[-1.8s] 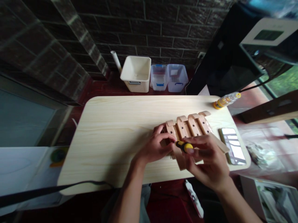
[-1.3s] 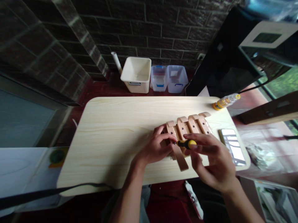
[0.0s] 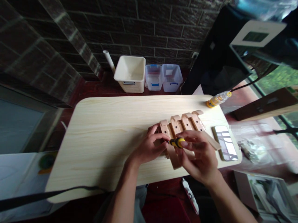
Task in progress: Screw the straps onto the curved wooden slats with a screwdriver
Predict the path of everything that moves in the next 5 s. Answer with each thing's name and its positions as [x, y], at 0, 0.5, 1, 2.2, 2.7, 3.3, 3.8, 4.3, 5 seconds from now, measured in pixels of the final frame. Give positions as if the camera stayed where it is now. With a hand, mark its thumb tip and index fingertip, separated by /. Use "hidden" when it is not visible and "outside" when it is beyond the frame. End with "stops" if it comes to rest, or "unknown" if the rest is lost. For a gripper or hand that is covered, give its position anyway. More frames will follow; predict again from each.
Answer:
right hand: [179, 151]/[182, 148] [180, 152]/[180, 151] [179, 154]/[176, 151] [178, 153]/[178, 150] [178, 155]/[177, 154] [178, 153]/[178, 153] [182, 154]/[179, 150] [178, 153]/[178, 152] [180, 152]/[182, 149]

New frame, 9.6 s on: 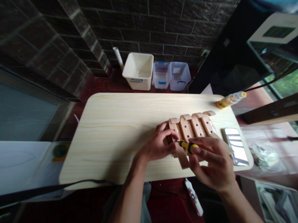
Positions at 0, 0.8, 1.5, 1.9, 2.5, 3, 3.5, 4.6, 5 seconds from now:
left hand: [178, 145]/[178, 140] [178, 145]/[176, 139] [178, 144]/[175, 130] [177, 144]/[175, 134] [177, 143]/[179, 139] stops
right hand: [192, 154]/[191, 151] [192, 156]/[195, 149] [193, 155]/[195, 149] [194, 153]/[197, 148] [194, 154]/[196, 150] [195, 153]/[196, 150] [194, 154]/[195, 151] stops

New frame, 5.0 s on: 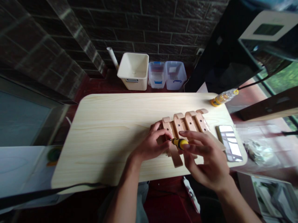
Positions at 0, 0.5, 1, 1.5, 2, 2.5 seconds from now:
yellow and black screwdriver: [180, 143] [180, 143] [180, 142] [181, 142] [184, 142] [187, 146]
curved wooden slat rack: [187, 131] [187, 132] [187, 132] [188, 132] [189, 133] [201, 144]
left hand: [172, 143]/[172, 139] [172, 143]/[171, 140] [173, 143]/[172, 140] [171, 143]/[172, 139] [170, 139]/[169, 132] [179, 152]/[177, 137]
right hand: [183, 153]/[183, 151] [184, 153]/[185, 151] [184, 153]/[185, 150] [185, 152]/[186, 152] [190, 149]/[184, 144] [192, 154]/[187, 142]

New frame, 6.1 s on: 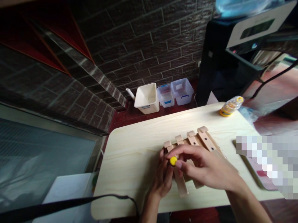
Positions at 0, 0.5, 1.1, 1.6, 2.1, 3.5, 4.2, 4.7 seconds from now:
yellow and black screwdriver: [174, 161] [174, 166] [171, 178] [172, 179] [180, 186] [210, 159] [211, 163] [211, 165]
curved wooden slat rack: [192, 155] [189, 156] [189, 156] [190, 155] [192, 156] [190, 143] [191, 140] [191, 140]
left hand: [172, 165]/[174, 152] [173, 169]/[172, 153] [174, 170]/[170, 150] [169, 160]/[164, 148] [172, 157]/[166, 144] [199, 166]/[182, 163] [198, 164]/[191, 158] [197, 164]/[192, 158]
right hand: [175, 164]/[166, 160] [176, 171]/[172, 165] [176, 179]/[167, 182] [174, 183]/[168, 185] [185, 192]/[174, 193] [217, 161]/[203, 152] [219, 168]/[200, 155] [215, 173]/[199, 163]

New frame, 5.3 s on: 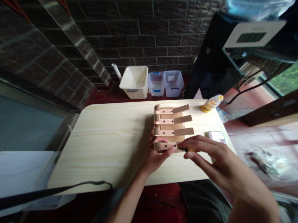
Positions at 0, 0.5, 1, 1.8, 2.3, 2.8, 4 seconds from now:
yellow and black screwdriver: [185, 148] [186, 147] [186, 145] [189, 142] [188, 146] [185, 146] [186, 143]
right hand: [188, 156]/[180, 157] [187, 153]/[182, 156] [194, 148]/[184, 142] [195, 147]/[187, 140] [193, 151]/[186, 145] [191, 152]/[186, 146] [191, 151]/[189, 141]

